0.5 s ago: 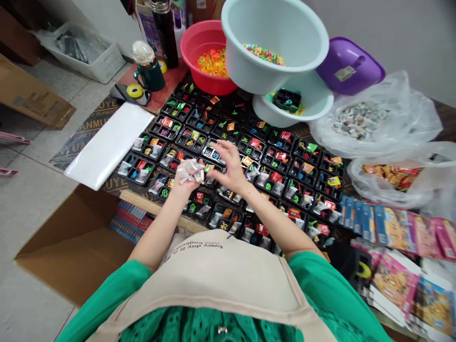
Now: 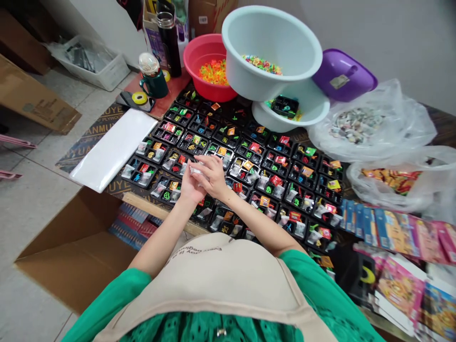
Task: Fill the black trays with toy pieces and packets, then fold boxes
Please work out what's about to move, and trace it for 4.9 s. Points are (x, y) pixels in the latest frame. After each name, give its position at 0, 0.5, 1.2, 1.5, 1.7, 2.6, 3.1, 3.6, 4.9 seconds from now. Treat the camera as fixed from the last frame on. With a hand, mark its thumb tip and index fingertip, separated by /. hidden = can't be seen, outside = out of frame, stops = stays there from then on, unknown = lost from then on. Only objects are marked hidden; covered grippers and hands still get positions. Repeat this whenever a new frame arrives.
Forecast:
bunch of small white packets: (194, 171) (197, 178) (183, 173) (183, 177) (187, 178) (182, 177) (185, 175) (177, 167) (152, 143)
small white packet: hidden hidden hidden hidden hidden (199, 146) (188, 139) hidden hidden
left hand: (193, 162)/(202, 156) (191, 168)/(202, 163) (171, 161)/(187, 160) (180, 169)/(186, 163) (182, 169)/(191, 166) (182, 166)/(190, 163) (185, 165)/(192, 163) (184, 151)/(185, 152) (142, 132)/(147, 131)
right hand: (193, 172)/(188, 165) (209, 141)/(210, 145) (205, 172)/(207, 170) (221, 203)/(220, 200) (221, 202)/(222, 202) (192, 149)/(193, 145) (184, 132)/(188, 136) (173, 146)/(176, 151) (158, 114)/(159, 117)

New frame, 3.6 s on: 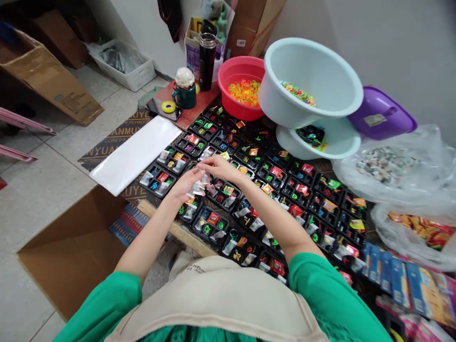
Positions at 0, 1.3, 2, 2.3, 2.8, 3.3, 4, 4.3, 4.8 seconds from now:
bunch of small white packets: (199, 184) (176, 155) (184, 155) (187, 155) (188, 154) (194, 153) hidden hidden hidden
small white packet: hidden hidden (187, 147) (200, 123) (194, 123) stops
left hand: (208, 170)/(208, 170) (168, 143)/(172, 143) (183, 145)/(184, 141) (183, 145)/(185, 143) (193, 145)/(189, 144) (195, 150)/(191, 140) (203, 150)/(196, 137) (197, 147)/(191, 136) (202, 149)/(198, 138)
right hand: (198, 163)/(198, 166) (186, 127)/(186, 129) (187, 137)/(188, 140) (200, 115)/(198, 118) (189, 141)/(191, 144) (209, 129)/(212, 126) (221, 132)/(217, 134) (207, 145)/(204, 141) (213, 150)/(209, 151)

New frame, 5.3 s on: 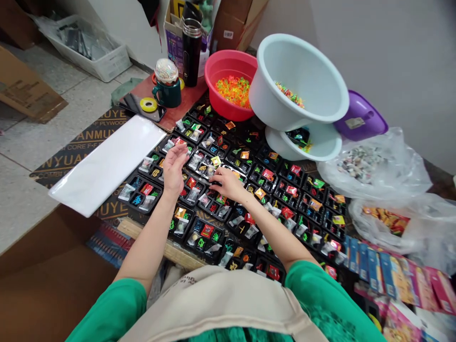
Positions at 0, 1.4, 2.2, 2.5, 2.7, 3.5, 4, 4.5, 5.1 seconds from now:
bunch of small white packets: hidden hidden hidden hidden hidden hidden hidden (371, 173) (321, 294)
left hand: (187, 154)/(184, 146) (217, 161)/(212, 158) (222, 159)/(214, 159) (324, 189)/(312, 186) (367, 189)/(361, 187) (353, 189)/(354, 168) (352, 186)/(356, 184) (386, 176)/(379, 172) (338, 312)/(325, 295)

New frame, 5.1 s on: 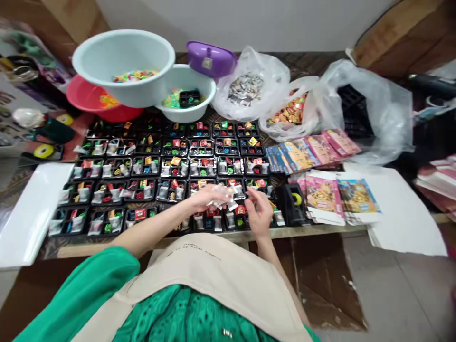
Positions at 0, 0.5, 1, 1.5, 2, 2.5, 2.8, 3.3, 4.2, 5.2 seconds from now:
bunch of small white packets: (222, 196) (165, 188) (127, 163) (126, 166) (129, 166) (142, 171) (149, 170) (143, 171) (150, 179) (163, 171)
small white packet: hidden hidden (129, 146) (140, 145) (134, 144) (134, 144) (134, 144) (134, 144) hidden hidden
left hand: (231, 198)/(231, 195) (169, 185)/(173, 181) (128, 157)/(132, 154) (124, 158)/(126, 157) (129, 158)/(132, 156) (150, 167)/(153, 166) (150, 166)/(153, 161) (142, 162)/(146, 159) (148, 161)/(156, 167) (163, 160)/(166, 161)
right hand: (246, 199)/(245, 191) (166, 166)/(165, 167) (126, 140)/(131, 143) (135, 139)/(139, 137) (153, 137)/(149, 138) (135, 166)/(137, 165) (153, 144)/(152, 142) (148, 149)/(154, 149) (143, 166)/(145, 166) (179, 147)/(182, 143)

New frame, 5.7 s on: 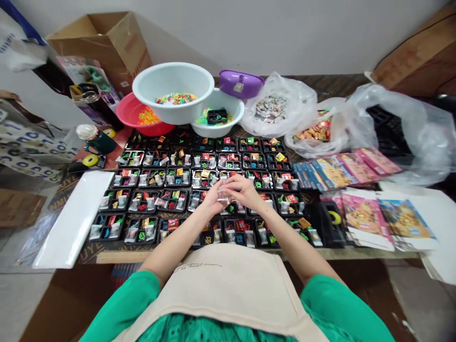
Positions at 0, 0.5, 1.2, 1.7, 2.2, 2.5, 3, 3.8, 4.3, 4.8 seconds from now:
bunch of small white packets: (223, 197) (224, 188) (237, 184) (232, 179) (245, 182) (241, 182) (243, 182) (245, 184) (241, 179) hidden
small white packet: hidden hidden (244, 169) (239, 161) hidden hidden hidden hidden hidden hidden
small white packet: hidden hidden hidden hidden (253, 170) (264, 161) (266, 161) hidden hidden hidden
left hand: (224, 176)/(227, 183) (229, 184)/(227, 178) (243, 181)/(242, 176) (237, 179)/(234, 169) (253, 178)/(246, 174) (249, 175)/(243, 174) (247, 172)/(247, 173) (252, 183)/(250, 174) (246, 179)/(243, 169) (244, 169)/(242, 163)
right hand: (223, 188)/(221, 190) (240, 157)/(239, 158) (248, 165)/(248, 167) (238, 162)/(239, 163) (257, 164)/(257, 168) (266, 156)/(265, 158) (268, 159)/(264, 155) (253, 168)/(250, 169) (266, 163)/(267, 155) (260, 155)/(256, 152)

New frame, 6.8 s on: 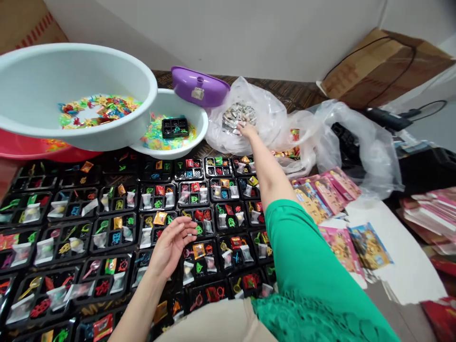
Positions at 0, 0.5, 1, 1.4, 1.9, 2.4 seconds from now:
bunch of small white packets: hidden (226, 122) (218, 149) (163, 231) (177, 235) (180, 239)
small white packet: hidden hidden hidden hidden (202, 179) (213, 167)
left hand: (185, 222)/(189, 219) (185, 220)/(189, 217) (169, 214)/(186, 209) (161, 212)/(176, 211) (175, 218)/(182, 217) (177, 221)/(187, 221)
right hand: (235, 124)/(242, 126) (222, 126)/(224, 124) (205, 141)/(204, 143) (165, 235)/(155, 230) (200, 176)/(201, 170) (211, 166)/(213, 164)

